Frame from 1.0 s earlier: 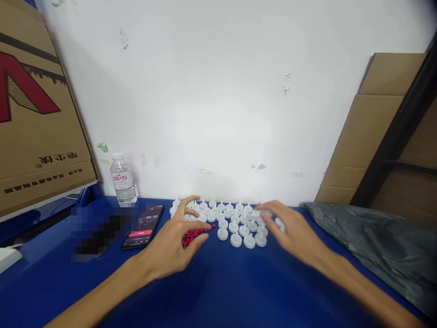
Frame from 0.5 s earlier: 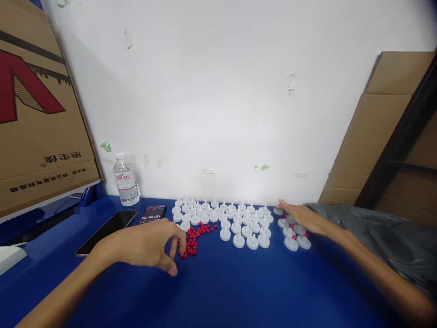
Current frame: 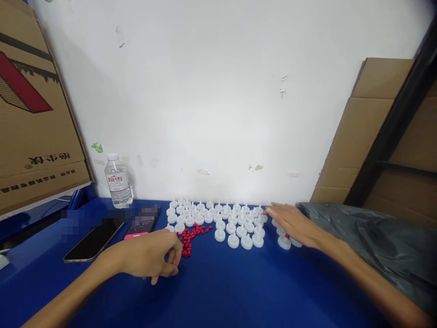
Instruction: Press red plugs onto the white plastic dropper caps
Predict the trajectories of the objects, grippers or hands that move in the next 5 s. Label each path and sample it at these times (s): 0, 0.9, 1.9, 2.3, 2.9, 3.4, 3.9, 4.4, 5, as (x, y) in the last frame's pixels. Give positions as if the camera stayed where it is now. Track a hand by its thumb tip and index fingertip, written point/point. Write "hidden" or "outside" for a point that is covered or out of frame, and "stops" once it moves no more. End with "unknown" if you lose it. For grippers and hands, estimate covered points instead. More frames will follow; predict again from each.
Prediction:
white dropper cap: hidden (240, 264) (234, 274) (268, 219) hidden hidden hidden hidden hidden
white dropper cap: hidden (260, 210) (260, 210) (260, 210) (260, 210) (260, 210) (268, 209) (278, 207) (230, 256)
small red plug: hidden (221, 259) (224, 273) (258, 214) hidden hidden hidden hidden hidden
left hand: (174, 271)/(173, 273) (221, 262)/(228, 256) (228, 273)/(222, 293) (199, 237)/(199, 245) (193, 249)/(190, 252) (190, 250)/(191, 255) (190, 248)/(196, 254) (201, 239)/(205, 242) (214, 250)/(219, 250)
right hand: (269, 211)/(264, 213) (237, 278)/(227, 256) (238, 290)/(227, 277) (264, 224)/(257, 222) (289, 204)/(281, 208) (289, 205)/(278, 201) (260, 210)/(257, 209) (268, 208)/(268, 203) (235, 265)/(230, 267)

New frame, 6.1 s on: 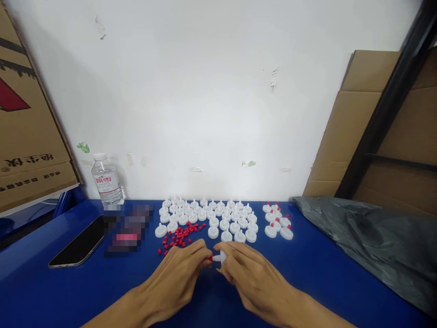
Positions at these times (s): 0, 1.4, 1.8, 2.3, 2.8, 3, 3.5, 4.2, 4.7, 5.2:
white dropper cap: (221, 258) (280, 222) hidden hidden hidden (276, 225) stops
white dropper cap: hidden hidden hidden hidden (260, 219) (241, 242) (228, 259) (227, 259) (226, 269) (228, 276)
small red plug: hidden hidden hidden hidden hidden hidden (214, 257) (216, 259) (215, 267) (216, 272)
left hand: (204, 258)/(209, 269) (186, 241)/(187, 246) (186, 240)/(187, 242) (187, 242)/(189, 247) (190, 234)/(196, 238) (197, 237)/(204, 239) (214, 257)/(222, 253) (215, 260)/(223, 260) (217, 274)/(210, 293) (214, 278)/(213, 290)
right hand: (235, 264)/(223, 276) (263, 216)/(266, 225) (262, 220)/(270, 233) (253, 231)/(248, 230) (254, 221)/(252, 218) (239, 249)/(228, 241) (230, 270)/(218, 248) (231, 269)/(225, 259) (234, 280)/(224, 281) (226, 280)/(219, 287)

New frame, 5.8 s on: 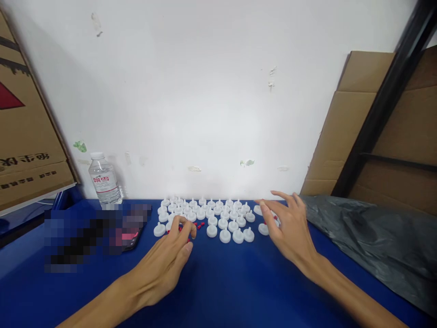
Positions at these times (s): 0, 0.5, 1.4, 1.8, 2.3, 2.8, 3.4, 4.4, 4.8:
white dropper cap: (251, 217) (251, 217) (251, 217) (248, 222) (245, 228) (230, 253) (221, 263) (220, 265) (223, 274)
small red plug: hidden hidden hidden hidden (200, 242) (203, 245) (210, 257) (209, 261) (211, 268)
left hand: (192, 239)/(195, 244) (186, 241)/(188, 241) (189, 243)/(191, 243) (192, 245)/(194, 244) (198, 244)/(199, 246) (205, 247)/(203, 250) (215, 258)/(210, 261) (214, 262)/(208, 279) (216, 269)/(207, 289)
right hand: (263, 207)/(255, 204) (263, 207)/(256, 208) (257, 213)/(251, 210) (250, 224)/(246, 217) (244, 231)/(240, 224) (232, 264)/(217, 250) (228, 274)/(214, 257) (229, 276)/(215, 263) (232, 282)/(217, 271)

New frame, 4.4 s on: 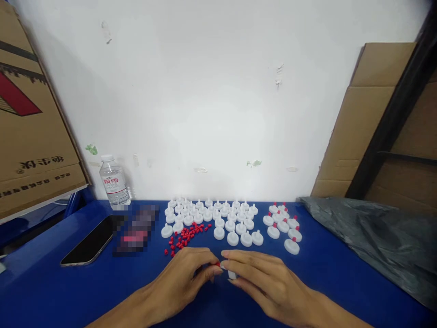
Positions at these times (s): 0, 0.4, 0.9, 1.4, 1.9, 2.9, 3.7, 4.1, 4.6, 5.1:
white dropper cap: (229, 270) (233, 279) (229, 275) (258, 217) (263, 209) stops
white dropper cap: hidden hidden hidden hidden hidden (275, 197) (245, 254) (234, 259) stops
small red plug: (218, 264) (220, 272) (219, 273) (251, 216) hidden hidden (267, 205) stops
small red plug: hidden hidden hidden hidden hidden hidden hidden hidden (217, 246) (220, 255)
left hand: (222, 266)/(217, 283) (226, 273)/(216, 294) (227, 272)/(218, 296) (210, 253)/(198, 276) (208, 249)/(197, 270) (200, 236)/(211, 228) (199, 239)/(208, 236) (199, 250)/(204, 255) (213, 248)/(221, 249) (219, 256)/(224, 257)
right hand: (240, 281)/(224, 267) (243, 288)/(227, 275) (246, 293)/(224, 284) (257, 218)/(251, 214) (258, 208)/(264, 210) (263, 194)/(259, 194) (241, 263)/(236, 255) (242, 264)/(225, 262) (237, 266)/(229, 253) (238, 268)/(231, 257)

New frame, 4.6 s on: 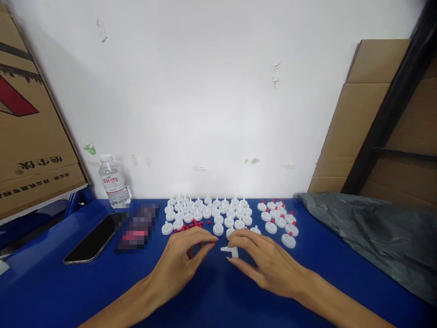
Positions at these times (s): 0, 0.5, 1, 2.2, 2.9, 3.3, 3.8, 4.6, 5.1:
white dropper cap: (231, 251) (234, 252) (232, 258) (244, 246) (267, 229) (269, 242) (277, 239) hidden hidden
white dropper cap: (255, 231) (255, 231) (255, 231) (255, 231) (255, 231) (255, 231) (255, 231) (258, 224) (237, 241)
small red plug: (216, 241) (219, 249) (220, 255) (232, 244) (265, 220) (271, 233) (279, 231) hidden hidden
left hand: (212, 244)/(220, 244) (218, 251)/(223, 251) (217, 258)/(223, 260) (207, 248)/(209, 254) (199, 240)/(204, 230) (199, 240)/(205, 237) (191, 237)/(199, 238) (198, 238)/(213, 232) (209, 241)/(220, 239)
right hand: (235, 259)/(227, 248) (236, 261)/(229, 251) (234, 270)/(232, 258) (246, 255)/(233, 252) (266, 225)/(255, 219) (271, 236)/(272, 240) (279, 233)/(274, 236) (257, 228)/(256, 220) (238, 248)/(229, 234)

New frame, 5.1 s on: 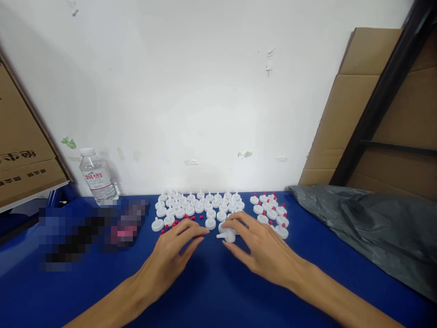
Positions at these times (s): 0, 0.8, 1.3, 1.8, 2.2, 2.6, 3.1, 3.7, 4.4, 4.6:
white dropper cap: (228, 235) (222, 250) (222, 260) (223, 267) (244, 219) (257, 217) (254, 222) (258, 221) (263, 219) (263, 219)
white dropper cap: (237, 228) (237, 228) (237, 228) (237, 228) (237, 228) (237, 228) (237, 228) (238, 227) (225, 246) (225, 243)
small red plug: (207, 232) (209, 249) (208, 257) (211, 265) (235, 221) (250, 213) (256, 216) (260, 215) (265, 213) (265, 213)
left hand: (199, 237)/(211, 234) (210, 252)/(217, 242) (209, 261)/(210, 276) (208, 266)/(208, 283) (200, 236)/(206, 238) (199, 234)/(202, 215) (196, 231)/(199, 233) (204, 242)/(214, 238) (206, 247)/(216, 240) (208, 249)/(217, 243)
right hand: (229, 242)/(221, 228) (220, 265)/(214, 241) (220, 279)/(212, 246) (219, 285)/(212, 256) (242, 221)/(237, 216) (250, 216)/(250, 217) (247, 218)/(243, 213) (236, 230)/(240, 224) (226, 254)/(214, 236) (225, 253)/(215, 233)

